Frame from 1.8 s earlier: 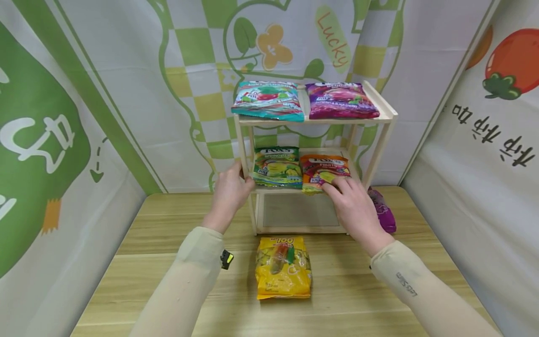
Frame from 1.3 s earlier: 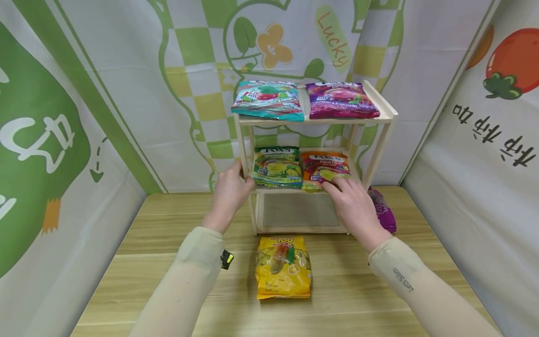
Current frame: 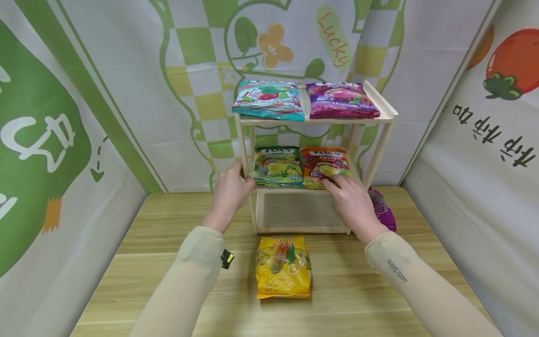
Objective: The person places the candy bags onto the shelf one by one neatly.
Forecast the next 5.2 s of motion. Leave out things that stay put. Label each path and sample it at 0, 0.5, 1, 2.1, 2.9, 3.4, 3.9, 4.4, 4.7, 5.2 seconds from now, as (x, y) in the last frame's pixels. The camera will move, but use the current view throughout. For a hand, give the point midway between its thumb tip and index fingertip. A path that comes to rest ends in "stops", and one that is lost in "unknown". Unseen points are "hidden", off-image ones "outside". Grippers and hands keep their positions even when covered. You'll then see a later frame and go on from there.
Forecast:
right hand: (319, 184) (319, 183) (319, 184) (317, 186) (320, 196) (318, 208) (316, 230) (311, 249) (308, 257) (298, 266)

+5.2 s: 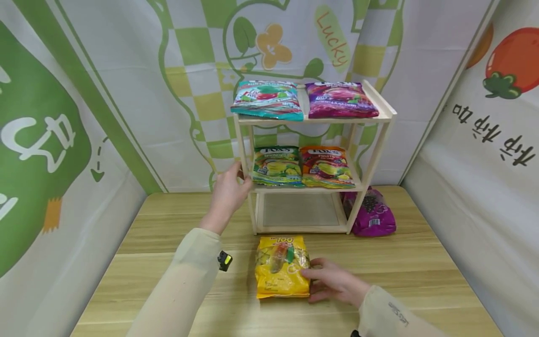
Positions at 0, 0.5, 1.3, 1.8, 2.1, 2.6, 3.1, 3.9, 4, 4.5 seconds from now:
yellow mango candy bag: (283, 267) (281, 266) (276, 267) (270, 265) (270, 265) (268, 265) (269, 267) (280, 269) (282, 268) (289, 264)
right hand: (298, 265) (295, 267) (290, 270) (283, 259) (275, 258) (274, 257) (276, 253) (286, 255) (287, 254) (294, 250)

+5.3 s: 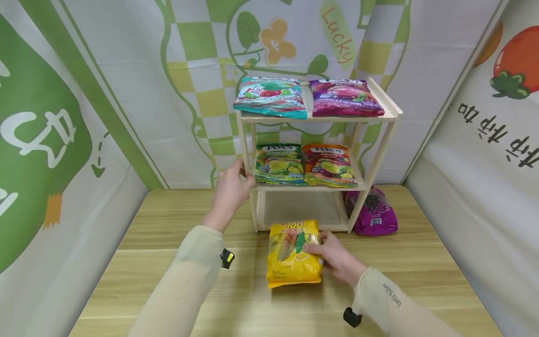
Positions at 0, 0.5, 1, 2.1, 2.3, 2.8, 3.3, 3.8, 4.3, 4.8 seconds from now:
yellow mango candy bag: (295, 253) (294, 245) (293, 239) (286, 229) (286, 227) (282, 222) (278, 220) stops
right hand: (300, 240) (300, 232) (299, 227) (293, 218) (293, 216) (295, 210) (290, 207) (283, 209) (276, 220) (275, 223)

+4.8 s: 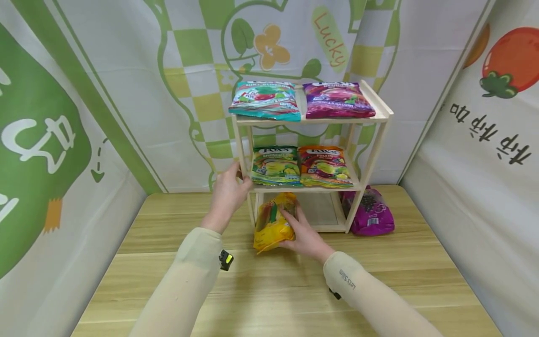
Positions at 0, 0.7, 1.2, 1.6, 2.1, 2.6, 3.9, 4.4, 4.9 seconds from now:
yellow mango candy bag: (275, 223) (277, 223) (278, 224) (279, 224) (280, 225) (281, 224) (279, 217) (280, 211) (279, 210)
right hand: (272, 224) (275, 229) (277, 229) (278, 230) (281, 231) (282, 231) (281, 224) (280, 219) (281, 216)

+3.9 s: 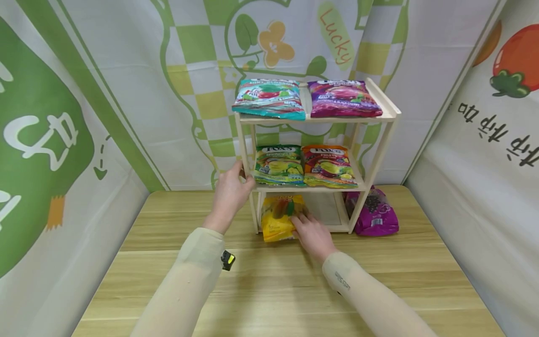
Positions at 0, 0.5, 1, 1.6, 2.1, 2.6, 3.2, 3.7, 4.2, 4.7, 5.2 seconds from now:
right hand: (283, 224) (283, 219) (283, 215) (286, 213) (291, 210) (292, 212) (290, 218) (295, 222) (303, 230) (317, 238) (335, 238)

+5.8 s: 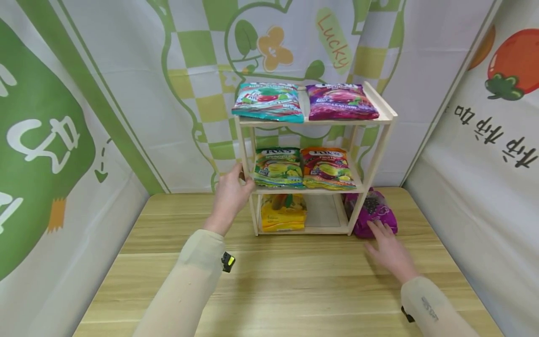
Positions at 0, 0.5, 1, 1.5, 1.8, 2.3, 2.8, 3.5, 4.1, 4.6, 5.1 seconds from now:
magenta grape candy bag: (373, 213) (373, 213) (374, 213) (374, 213) (375, 212) (378, 216) (380, 219) (388, 228) (389, 233) (392, 240) (393, 243)
right hand: (356, 231) (350, 228) (348, 228) (359, 221) (365, 225) (374, 231) (386, 226) (398, 230) (398, 239) (403, 259) (406, 255)

